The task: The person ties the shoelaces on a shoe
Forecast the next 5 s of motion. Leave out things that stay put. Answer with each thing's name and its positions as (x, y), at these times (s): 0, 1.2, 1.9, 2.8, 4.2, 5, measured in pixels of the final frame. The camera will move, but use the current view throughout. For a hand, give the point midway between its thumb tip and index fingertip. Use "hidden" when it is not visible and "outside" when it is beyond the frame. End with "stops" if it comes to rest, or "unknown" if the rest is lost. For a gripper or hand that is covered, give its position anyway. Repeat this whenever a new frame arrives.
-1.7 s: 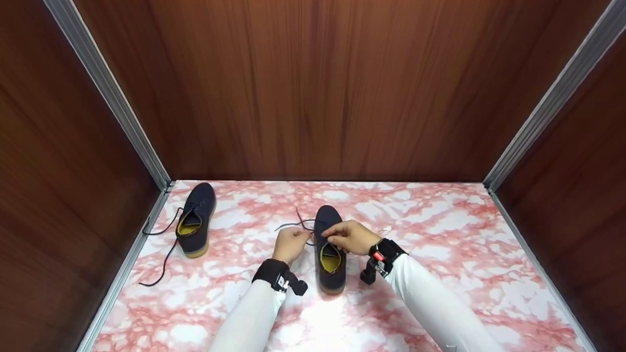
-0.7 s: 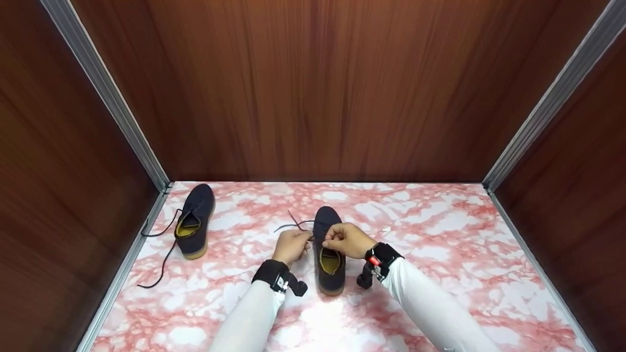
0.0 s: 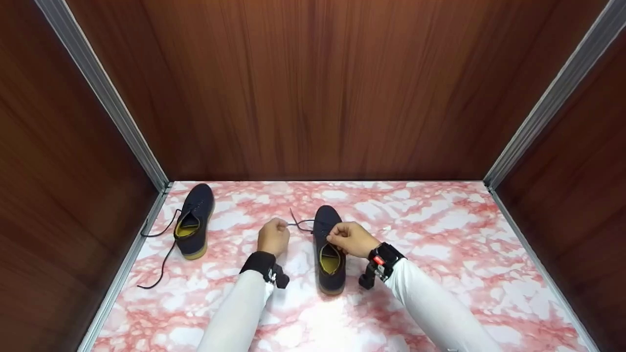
dark shoelace: (315, 231) (317, 231) (317, 231) (318, 231) (325, 234) (328, 233)
left hand: (292, 224) (295, 231) (296, 242) (297, 240) (316, 239) (323, 222)
right hand: (335, 238) (335, 237) (336, 232) (339, 227) stops

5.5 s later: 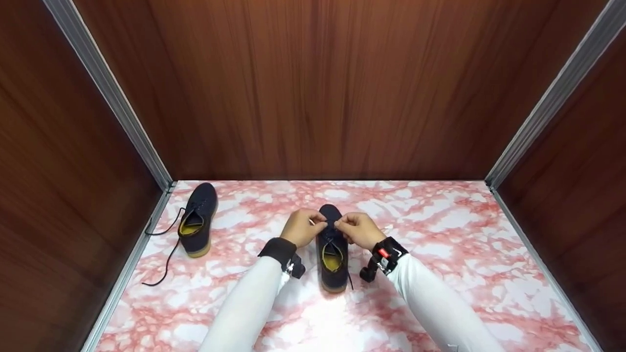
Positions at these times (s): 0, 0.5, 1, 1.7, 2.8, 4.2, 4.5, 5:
left hand: (331, 219) (330, 221) (326, 223) (327, 224) (319, 231) (330, 228) stops
right hand: (341, 224) (345, 224) (339, 245) (345, 245) (351, 241) (353, 236) (348, 231) (336, 226)

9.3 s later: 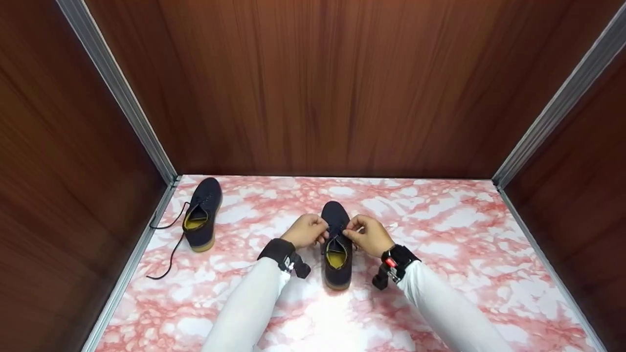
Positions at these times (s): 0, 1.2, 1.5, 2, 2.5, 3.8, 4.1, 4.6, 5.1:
left hand: (332, 224) (331, 224) (325, 222) (311, 222) (316, 226) (326, 219) stops
right hand: (351, 229) (348, 240) (352, 229) (363, 226) (366, 232) (370, 243) (367, 238) (366, 233) (371, 228)

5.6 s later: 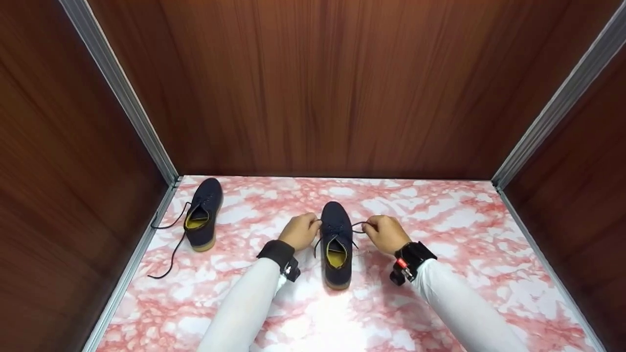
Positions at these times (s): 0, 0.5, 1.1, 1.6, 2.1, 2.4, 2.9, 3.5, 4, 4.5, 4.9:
left hand: (324, 222) (322, 223) (320, 224) (313, 227) (315, 233) (317, 235) (319, 237) (322, 236) (321, 235) (317, 234) (307, 222)
right hand: (369, 226) (376, 226) (381, 231) (383, 235) (381, 237) (381, 237) (376, 241) (376, 242) (378, 240) (376, 242) (374, 236)

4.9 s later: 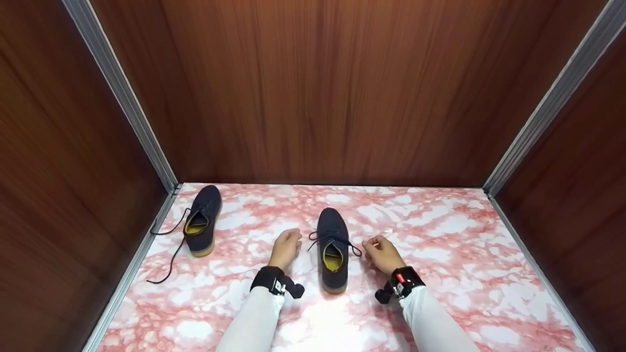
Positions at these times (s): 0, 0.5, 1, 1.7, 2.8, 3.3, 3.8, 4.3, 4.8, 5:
navy shoe with yellow lining: (333, 250) (333, 250) (333, 250) (333, 250) (352, 237) (364, 235) (367, 233) (370, 226) stops
dark shoelace: (334, 238) (334, 238) (334, 238) (334, 238) (351, 225) (363, 224) (367, 222) (369, 215) stops
left hand: (304, 228) (316, 226) (325, 234) (329, 237) (355, 233) (361, 233) (364, 234) (366, 238) stops
right hand: (369, 241) (360, 240) (352, 246) (350, 245) (369, 234) (381, 233) (383, 229) (387, 222) stops

